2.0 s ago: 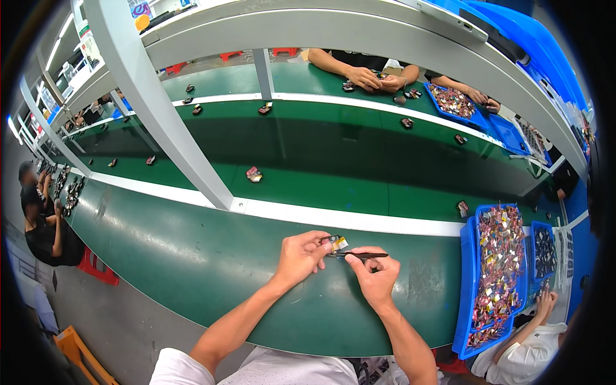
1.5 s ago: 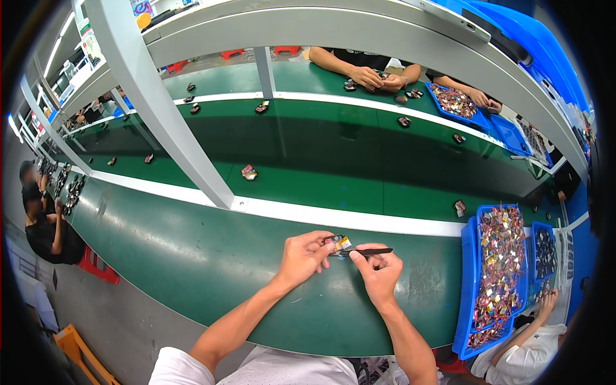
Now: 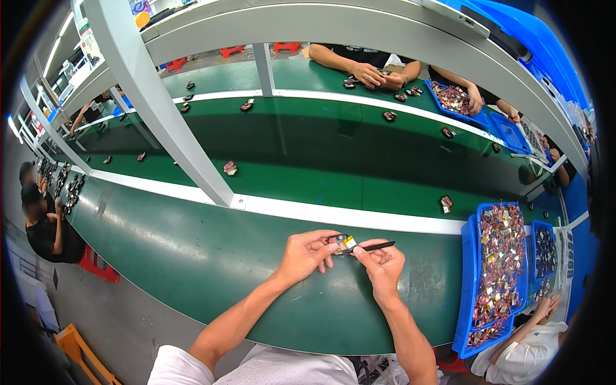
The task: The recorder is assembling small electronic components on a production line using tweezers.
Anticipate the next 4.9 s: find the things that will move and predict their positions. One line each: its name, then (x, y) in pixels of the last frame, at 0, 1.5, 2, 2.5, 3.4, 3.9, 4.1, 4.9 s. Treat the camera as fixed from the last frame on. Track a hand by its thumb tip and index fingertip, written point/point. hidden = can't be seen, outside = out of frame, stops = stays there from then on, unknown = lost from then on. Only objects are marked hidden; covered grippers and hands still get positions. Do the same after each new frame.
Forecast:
black tweezers: (371, 247) (366, 257) (364, 255) (362, 262) (353, 268) (352, 266) (355, 259) (350, 259)
small black electronic module with battery: (344, 244) (344, 248) (341, 246) (341, 248) (340, 247) (338, 247) (334, 226) (267, 167)
small black electronic module with battery: (446, 204) (446, 204) (446, 204) (446, 204) (446, 204) (446, 204) (446, 204) (428, 201)
left hand: (335, 246)/(338, 235) (335, 245)/(341, 238) (332, 241)/(338, 235) (333, 243)/(339, 238) (337, 248)/(338, 240) (335, 243)/(335, 238) (329, 222)/(328, 219) (392, 190)/(398, 185)
right hand: (359, 251)/(361, 245) (353, 256)/(358, 254) (353, 255)/(358, 251) (349, 259)/(352, 257) (346, 263)/(345, 264) (346, 261)/(345, 262) (348, 257)/(351, 256) (342, 255)/(347, 254)

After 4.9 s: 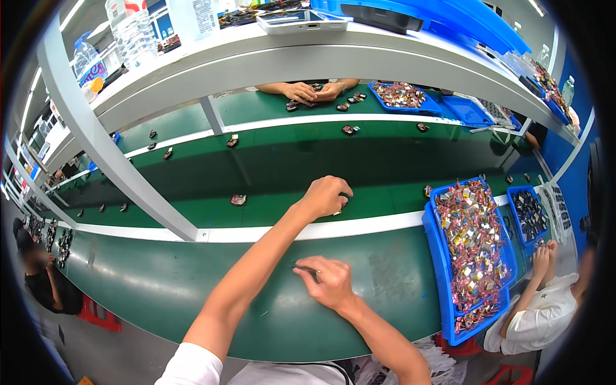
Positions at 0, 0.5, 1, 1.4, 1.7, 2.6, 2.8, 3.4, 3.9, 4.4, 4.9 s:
black tweezers: (308, 269) (306, 269) (322, 255) (324, 259) (323, 260) (330, 255) (330, 255) (327, 263) (324, 265) stops
small black electronic module with battery: (342, 201) (327, 210) (283, 245) (279, 254) (279, 255) (284, 257) (286, 258) (288, 257) stops
left hand: (343, 198)/(348, 191) (322, 201)/(322, 197) (286, 241)/(288, 239) (291, 255)/(292, 249) (293, 256)/(294, 251) (296, 260)/(298, 252) (295, 258)/(299, 253) stops
right hand: (300, 268)/(303, 265) (298, 269)/(302, 267) (309, 260)/(313, 256) (314, 262)/(318, 258) (313, 262)/(317, 259) (318, 260)/(320, 255) (317, 261)/(319, 256) (313, 263)/(316, 260) (310, 265)/(314, 261) stops

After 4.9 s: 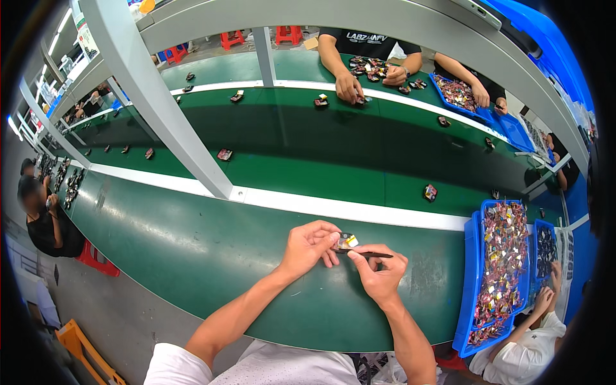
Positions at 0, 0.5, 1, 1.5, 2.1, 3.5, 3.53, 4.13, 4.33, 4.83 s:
black tweezers: (367, 254) (363, 259) (369, 252) (363, 257) (360, 264) (362, 248) (361, 249) (356, 250) stops
small black electronic module with battery: (346, 243) (345, 242) (346, 241) (345, 241) (347, 243) (258, 151) stops
small black electronic module with battery: (430, 193) (430, 193) (430, 193) (430, 193) (430, 193) (430, 193) (430, 193) (430, 193) (421, 195) (402, 199)
left hand: (335, 235)/(340, 233) (335, 235)/(339, 234) (334, 234)/(339, 234) (333, 233)/(338, 232) (337, 234)/(342, 229) (288, 141)/(277, 138) (290, 140)/(280, 135) (364, 166)/(365, 164) (382, 178)/(386, 176) (356, 179)/(358, 177)

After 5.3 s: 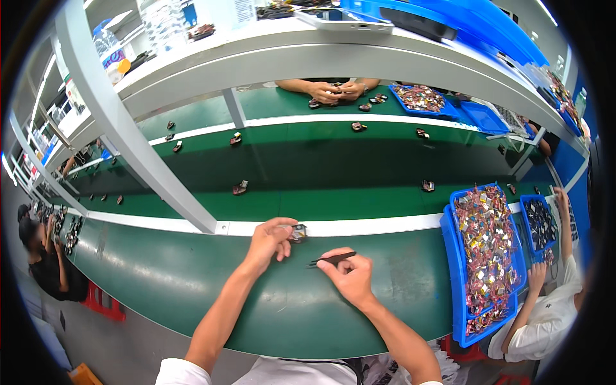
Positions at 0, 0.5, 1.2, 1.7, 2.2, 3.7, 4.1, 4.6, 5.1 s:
black tweezers: (334, 258) (346, 256) (344, 259) (347, 254) (347, 256) (345, 259) (344, 260) (344, 256) (348, 255)
small black electronic module with battery: (297, 233) (294, 246) stops
left hand: (290, 227)/(295, 226) (307, 248)/(312, 241) (309, 250)/(313, 244) (309, 252)/(314, 244) (308, 251)/(313, 243) (309, 251)/(313, 244) (308, 250)/(311, 243) (310, 252)/(314, 244) (313, 255)/(316, 245)
right hand: (321, 263)/(327, 257) (333, 261)/(337, 256) stops

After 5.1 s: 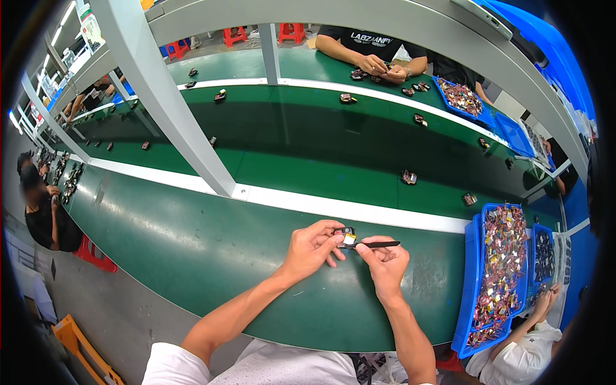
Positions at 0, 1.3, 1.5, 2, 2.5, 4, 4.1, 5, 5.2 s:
black tweezers: (375, 244) (376, 245) (375, 246) (377, 250) (373, 255) (354, 271) (355, 272) (361, 267) (362, 267)
right hand: (360, 246)/(365, 240) (361, 247)/(364, 242) (360, 248)/(365, 242) (361, 250)/(366, 246) (355, 253)/(360, 249) (349, 264)/(346, 264) (348, 264)/(345, 264) (352, 257)/(352, 258) (352, 257)/(351, 258)

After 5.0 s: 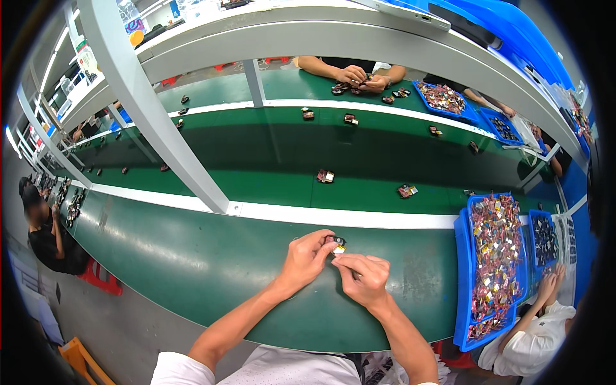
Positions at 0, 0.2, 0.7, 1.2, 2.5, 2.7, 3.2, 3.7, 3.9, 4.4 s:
black tweezers: (350, 269) (351, 269) (354, 262) (344, 273) (344, 258) (344, 257) (344, 258) (358, 251) stops
small black electronic module with battery: (337, 245) (337, 245) (334, 247) (333, 249) (313, 189) stops
small black electronic module with battery: (325, 176) (325, 176) (325, 176) (325, 176) (325, 176) (292, 173) (282, 176) (318, 244) stops
left hand: (333, 243)/(333, 235) (332, 241)/(330, 235) (329, 238)/(332, 238) (331, 246)/(329, 242) (287, 156)/(282, 157) (287, 164)/(284, 166) (278, 173)/(276, 173) (316, 238)/(314, 236) (324, 244)/(324, 239) (320, 245)/(321, 239)
right hand: (341, 261)/(340, 261) (341, 260)/(340, 261) (341, 259)/(343, 258) (338, 265)/(335, 265) (338, 256)/(343, 254) (338, 256)/(343, 255) (336, 256)/(341, 254) (343, 254)/(347, 251) stops

